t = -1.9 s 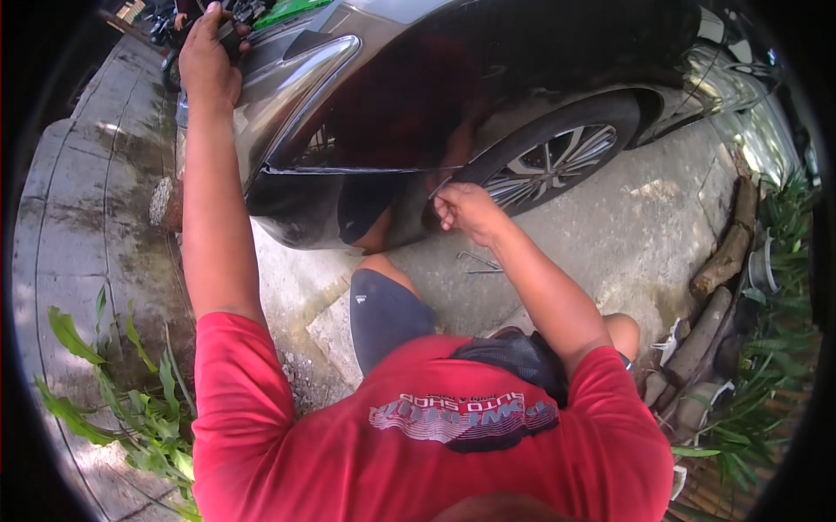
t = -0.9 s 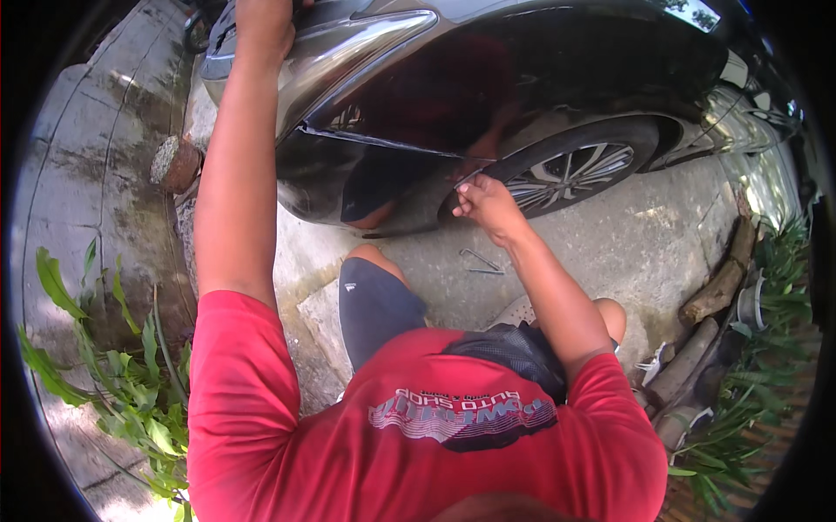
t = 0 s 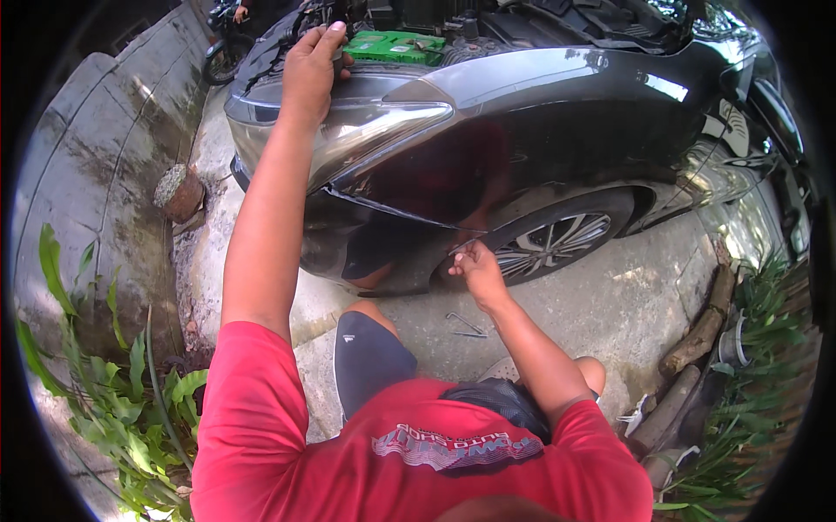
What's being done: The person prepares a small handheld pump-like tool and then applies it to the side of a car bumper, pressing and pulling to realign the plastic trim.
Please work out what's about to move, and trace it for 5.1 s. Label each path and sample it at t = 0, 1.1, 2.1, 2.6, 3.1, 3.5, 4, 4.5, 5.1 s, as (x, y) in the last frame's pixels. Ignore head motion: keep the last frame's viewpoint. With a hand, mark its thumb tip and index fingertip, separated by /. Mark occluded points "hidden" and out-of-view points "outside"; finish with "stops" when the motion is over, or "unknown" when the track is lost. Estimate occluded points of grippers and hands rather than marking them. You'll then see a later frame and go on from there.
small gray and black cylindrical tool: (340, 61) (478, 315) (503, 253) (487, 244) stops
left hand: (340, 25)/(346, 39) (485, 295)/(493, 289) (470, 253)/(468, 237) (467, 240)/(465, 232) (466, 240)/(466, 234) (467, 241)/(465, 233) (471, 241)/(470, 232) (471, 239)/(471, 228) (394, 99)/(390, 87)
right hand: (456, 253)/(453, 254) (487, 322)/(462, 304) (501, 255)/(499, 245) (498, 239)/(489, 247) (508, 231)/(492, 256) (508, 228)/(495, 247) (501, 231)/(492, 256) (505, 235)/(492, 249) (503, 239)/(494, 253)

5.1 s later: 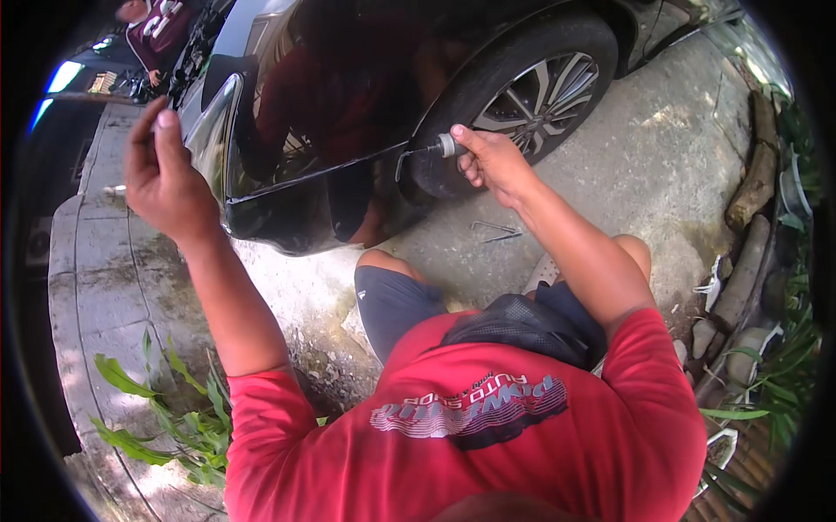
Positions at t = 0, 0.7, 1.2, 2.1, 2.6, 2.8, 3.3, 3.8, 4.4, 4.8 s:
small gray and black cylindrical tool: (448, 145) (435, 148) (424, 150) (422, 153) (426, 156) (422, 159) (424, 153) (422, 154) (429, 154) (420, 154)
left hand: (198, 111)/(198, 99) (181, 69)/(178, 70) (183, 68)/(176, 70) (187, 74)/(187, 79) (186, 67)/(184, 71) (185, 68)/(183, 71) (183, 67)/(180, 69) (181, 69)/(176, 70) (391, 190)/(388, 172) (418, 165)/(422, 154)
right hand: (456, 132)/(457, 151) (450, 141)/(443, 147) (435, 139)/(433, 152) (426, 132)/(428, 165) (434, 139)/(433, 163) (432, 143)/(427, 157) (430, 136)/(427, 159) (429, 136)/(427, 169) (429, 158)/(426, 147) (432, 162)/(431, 141)

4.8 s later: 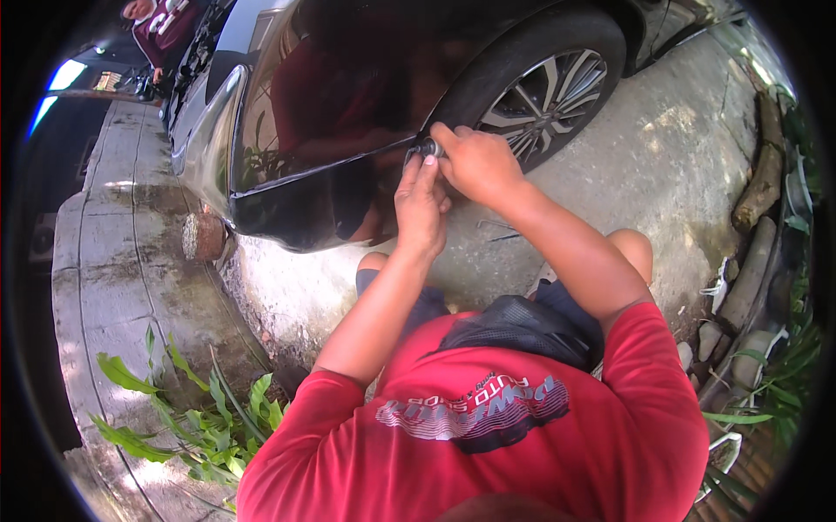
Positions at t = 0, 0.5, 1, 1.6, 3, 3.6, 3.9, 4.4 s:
left hand: (429, 159)/(433, 149) (388, 181)/(377, 161) (205, 49)/(198, 52) (204, 50)/(196, 57) (212, 53)/(210, 60) (207, 50)/(199, 56) (204, 52)/(198, 59) unknown

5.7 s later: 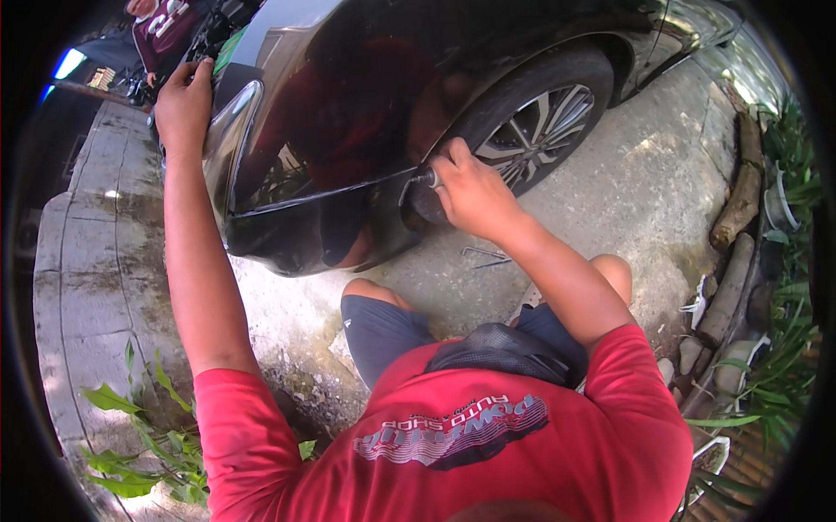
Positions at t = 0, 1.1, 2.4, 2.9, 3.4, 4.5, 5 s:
small gray and black cylindrical tool: (431, 177) (431, 181) (432, 176) (432, 177) (430, 175) (429, 191) (437, 196)
right hand: (441, 190)/(441, 164) (435, 196)/(442, 167) (438, 191)/(442, 163) (440, 191)/(444, 163) (438, 189)/(443, 165) (428, 199)/(434, 176) (425, 169)/(422, 185)

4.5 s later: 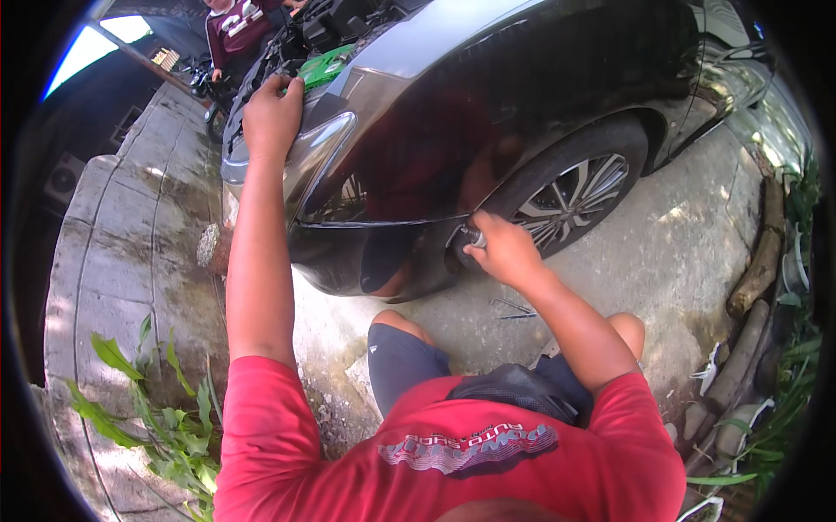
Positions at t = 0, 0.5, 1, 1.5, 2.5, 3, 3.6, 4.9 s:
right hand: (472, 245)/(480, 225) (473, 218)/(469, 232) (466, 221)/(463, 228) (469, 222)/(471, 238) (467, 222)/(468, 234) (465, 223)/(471, 235) (465, 222)/(471, 236) (471, 229)/(477, 228)

